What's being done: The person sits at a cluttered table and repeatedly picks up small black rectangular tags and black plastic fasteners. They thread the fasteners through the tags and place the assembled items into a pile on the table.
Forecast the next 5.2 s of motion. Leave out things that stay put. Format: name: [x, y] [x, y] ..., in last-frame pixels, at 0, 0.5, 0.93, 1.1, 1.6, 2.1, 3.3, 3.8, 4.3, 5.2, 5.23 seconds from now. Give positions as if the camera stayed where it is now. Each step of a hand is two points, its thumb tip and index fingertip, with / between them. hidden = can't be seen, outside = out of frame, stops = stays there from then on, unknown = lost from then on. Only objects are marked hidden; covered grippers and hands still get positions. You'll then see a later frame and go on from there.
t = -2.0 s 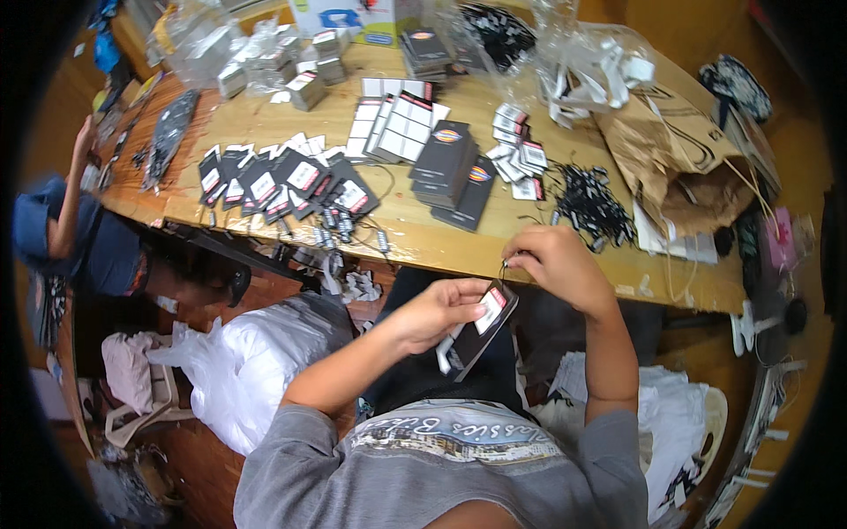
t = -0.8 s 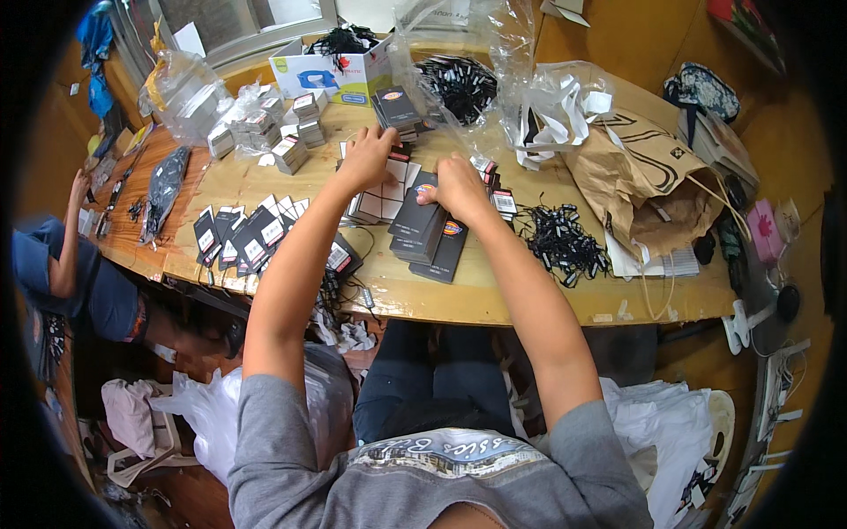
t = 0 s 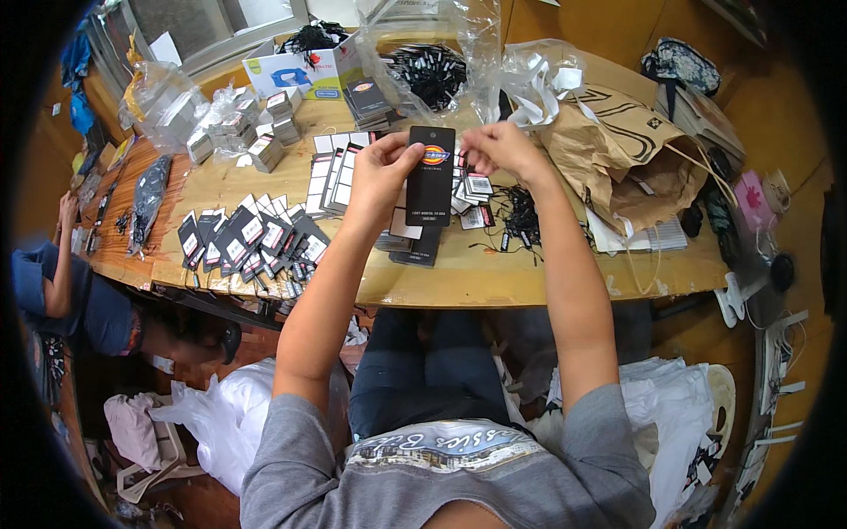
black logo hang tag: [430, 176] [433, 181] [430, 186] [450, 197] [446, 216] [484, 253] [479, 259] [440, 231] [444, 223] [464, 217] [471, 215]
small barcode tag: hidden [472, 180] [479, 175] [470, 167] [434, 191] [480, 235] [472, 237] [461, 209] [467, 211] [469, 217] [473, 222]
black string fastener: hidden hidden hidden hidden [503, 239] [508, 184] hidden [475, 265] [471, 267] [489, 259] [489, 258]
long white label tag: [402, 212] [412, 218] [412, 229] [428, 243] [419, 250] [447, 280] [457, 294] hidden hidden hidden hidden
left hand: [420, 146]/[421, 138] [411, 155]/[409, 149] [416, 163]/[415, 156] [437, 170]/[436, 161] [430, 190]/[431, 179] [476, 231]/[479, 217] [470, 237]/[472, 225] [454, 212]/[441, 196] [454, 222]/[450, 201] [451, 233]/[454, 208] [450, 234]/[456, 209]
right hand: [460, 153]/[464, 149] [478, 192]/[481, 167] [485, 171]/[490, 155] [478, 159]/[485, 147] [510, 244]/[503, 236] [515, 168]/[509, 156] [614, 104]/[598, 91] [473, 209]/[476, 206] [480, 205]/[484, 208] [482, 219]/[487, 216] [481, 218]/[487, 216]

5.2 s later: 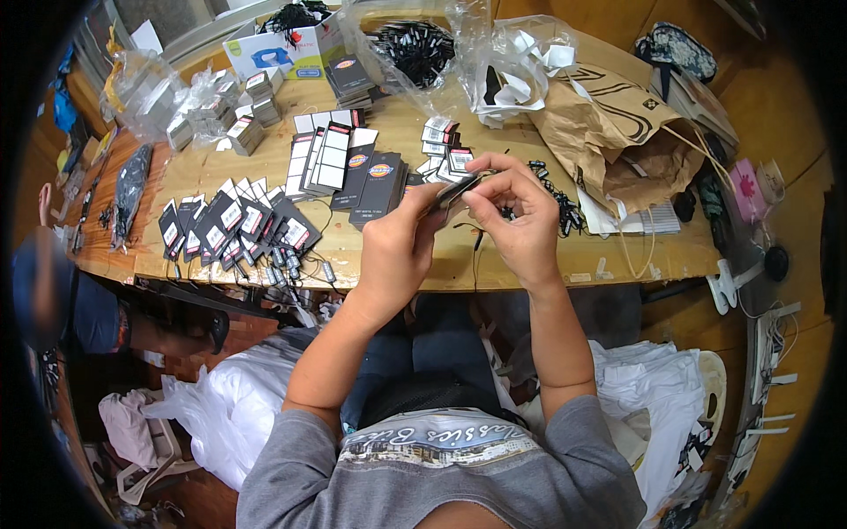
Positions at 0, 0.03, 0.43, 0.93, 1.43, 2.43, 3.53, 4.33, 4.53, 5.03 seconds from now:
black logo hang tag: [450, 196] [458, 194] [438, 200] [449, 204] [450, 209] [431, 264] [433, 268] [432, 268] [436, 274] [470, 335]
small barcode tag: [457, 196] [461, 201] [452, 197] [461, 200] [461, 201] hidden hidden hidden hidden [463, 311]
black string fastener: [478, 241] [478, 240] [512, 217] [512, 224] [511, 226] [476, 220] [488, 247] [479, 251] [485, 255] [463, 265]
long white label tag: hidden hidden [431, 191] hidden hidden hidden hidden hidden hidden [476, 379]
left hand: [437, 213]/[440, 186] [436, 215]/[442, 188] [422, 202]/[422, 181] [432, 212]/[441, 191] [432, 219]/[451, 198] [436, 208]/[436, 209] [441, 239]/[453, 226] [463, 250]/[454, 216] [472, 253]/[461, 212] [466, 309]/[491, 296]
right hand: [470, 198]/[476, 195] [469, 197]/[475, 195] [468, 204]/[479, 198] [469, 209]/[480, 201] [473, 209]/[484, 202] [452, 224]/[462, 219] [502, 248]/[503, 233] [493, 252]/[490, 239] [500, 256]/[497, 242] [468, 251]/[471, 246]

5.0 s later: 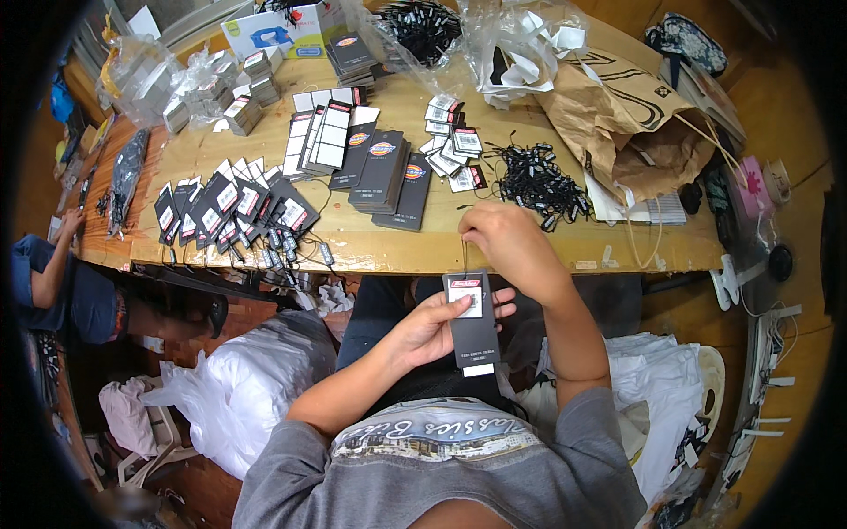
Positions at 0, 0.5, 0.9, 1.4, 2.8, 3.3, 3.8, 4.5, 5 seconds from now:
black logo hang tag: [472, 321] [438, 317] [207, 234] [182, 246] hidden hidden hidden hidden hidden
small barcode tag: [466, 296] [438, 301] [209, 229] [181, 240] hidden hidden hidden hidden hidden
black string fastener: [466, 249] [449, 256] [282, 250] [239, 293] hidden hidden hidden hidden hidden
black logo hang tag: [379, 163] [379, 163] [379, 163] [379, 163] [382, 119] [416, 155] [407, 157] [462, 220] [453, 191]
small barcode tag: hidden hidden hidden hidden hidden hidden [470, 133] [467, 208] [458, 177]
black string fastener: hidden hidden hidden hidden hidden hidden hidden [512, 197] [553, 164]
long white label tag: [478, 368] [420, 354] hidden hidden hidden hidden hidden hidden hidden
long white label tag: hidden hidden hidden hidden [345, 129] [386, 176] [409, 210] [445, 266] [435, 240]
left hand: [469, 294]/[494, 282] [437, 306]/[442, 295] [202, 233]/[213, 214] [178, 235]/[189, 228] [344, 88]/[341, 78] [402, 116]/[401, 109] [384, 124]/[378, 118] [467, 188]/[473, 177] [453, 158]/[455, 148]
right hand: [472, 234]/[475, 229] [455, 244]/[452, 238] [302, 262]/[292, 240] [261, 313]/[243, 312] [393, 84]/[397, 77] [441, 111]/[442, 111] [474, 125]/[481, 116] [518, 195]/[526, 190] [560, 156]/[554, 147]

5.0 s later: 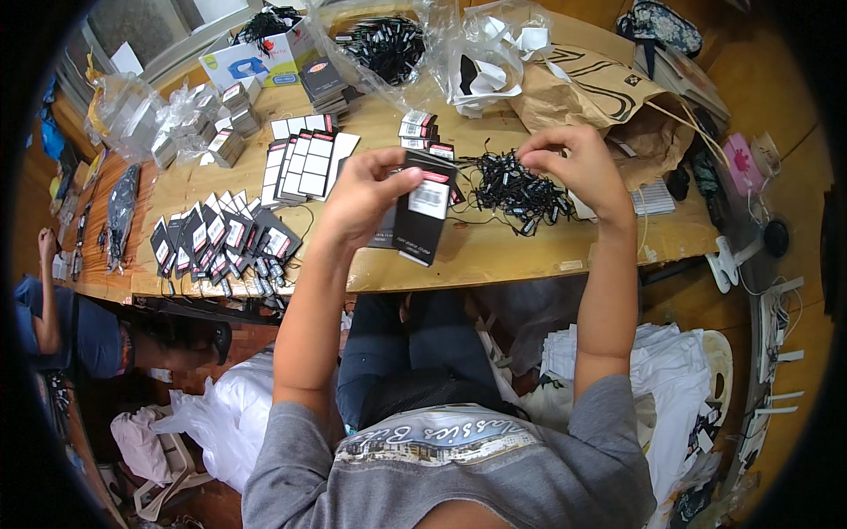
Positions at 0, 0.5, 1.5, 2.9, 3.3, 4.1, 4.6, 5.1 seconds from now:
black logo hang tag: [423, 208] [431, 279] [383, 241] [411, 230] [416, 229] [400, 231] [409, 233] [407, 252]
small barcode tag: [430, 193] [439, 268] [413, 223] [433, 235] [430, 243] [423, 234] [423, 234] hidden
black string fastener: [524, 169] [559, 168] [451, 209] [462, 265] [473, 245] [463, 250] stops
long white label tag: [413, 257] [416, 324] hidden hidden hidden [393, 227] [398, 243] [402, 259]
left hand: [422, 176]/[426, 165] [432, 249]/[438, 242] [405, 215]/[392, 199] [421, 242]/[430, 211] [414, 240]/[409, 221] [398, 231]/[403, 210] [406, 239]/[410, 217] [408, 254]/[418, 233]
right hand: [530, 160]/[524, 152] [600, 151]/[587, 152] [454, 211]/[452, 197] [446, 219]/[453, 224] [448, 232]/[456, 231] [443, 237]/[452, 235] [438, 239]/[448, 239] [437, 245]/[445, 245]

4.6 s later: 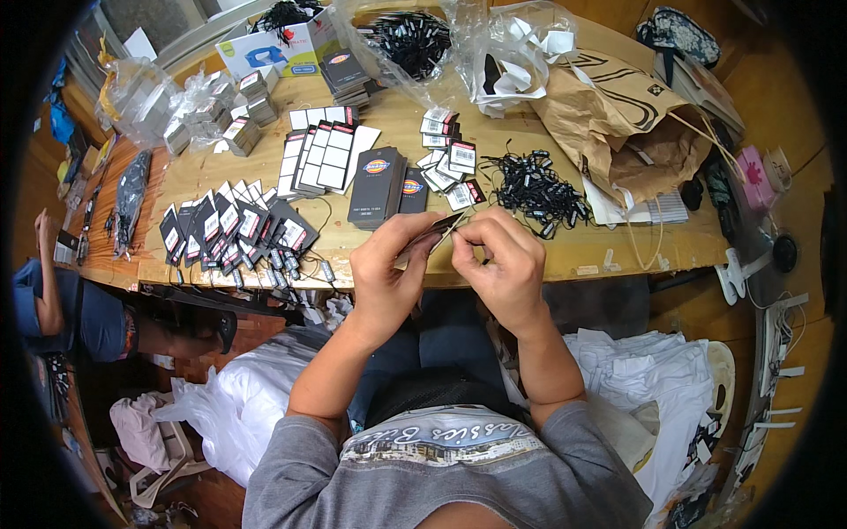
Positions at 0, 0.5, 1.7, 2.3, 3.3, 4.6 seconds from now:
black logo hang tag: [437, 231] [432, 250] [416, 286] [427, 277] [487, 326] hidden
small barcode tag: [447, 233] hidden hidden hidden [465, 305] hidden
black string fastener: [482, 254] [485, 252] [476, 245] [455, 249] [461, 268] hidden
long white label tag: [421, 240] [424, 257] [425, 295] hidden [472, 358] hidden
left hand: [429, 237]/[435, 215] [431, 252]/[442, 231] [416, 256]/[421, 250] [432, 256]/[418, 243] [463, 307]/[476, 298] [345, 160]/[341, 121]
right hand: [462, 239]/[473, 239] [460, 245]/[469, 244] [483, 250]/[480, 235] [468, 242]/[464, 242] [462, 255]/[470, 253] [383, 186]/[392, 143]

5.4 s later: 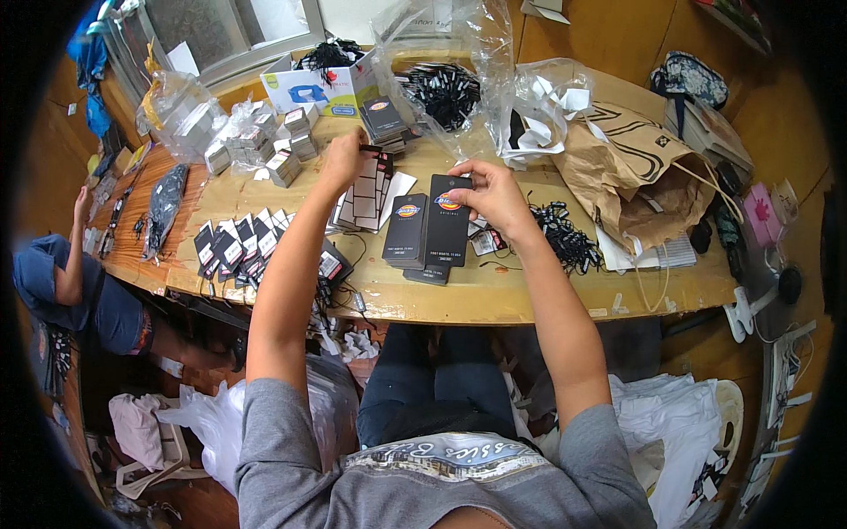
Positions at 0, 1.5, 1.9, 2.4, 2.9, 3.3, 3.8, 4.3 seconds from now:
black logo hang tag: [449, 220] [445, 253] [444, 298] [497, 296] [462, 284] [469, 311] [473, 276] [446, 283]
small barcode tag: hidden [445, 237] [438, 284] [503, 289] [468, 279] [475, 304] [471, 258] [469, 264]
black string fastener: hidden hidden [563, 269] [533, 251] [549, 264] [500, 269] stops
long white label tag: [365, 185] [430, 298] [424, 338] [459, 323] [425, 311] [435, 337] [485, 317] [454, 321]
left hand: [367, 153]/[363, 140] [441, 220]/[436, 201] [430, 270]/[433, 254] [504, 277]/[508, 263] [469, 263]/[466, 253] [476, 287]/[474, 279] [456, 252]/[455, 251] [464, 268]/[457, 257]
right hand: [451, 195]/[451, 178] [511, 236]/[511, 226] [566, 260]/[561, 253] [534, 249]/[533, 243] [553, 259]/[548, 258] [603, 228]/[597, 225] [476, 267]/[468, 259] [495, 263]/[497, 261]

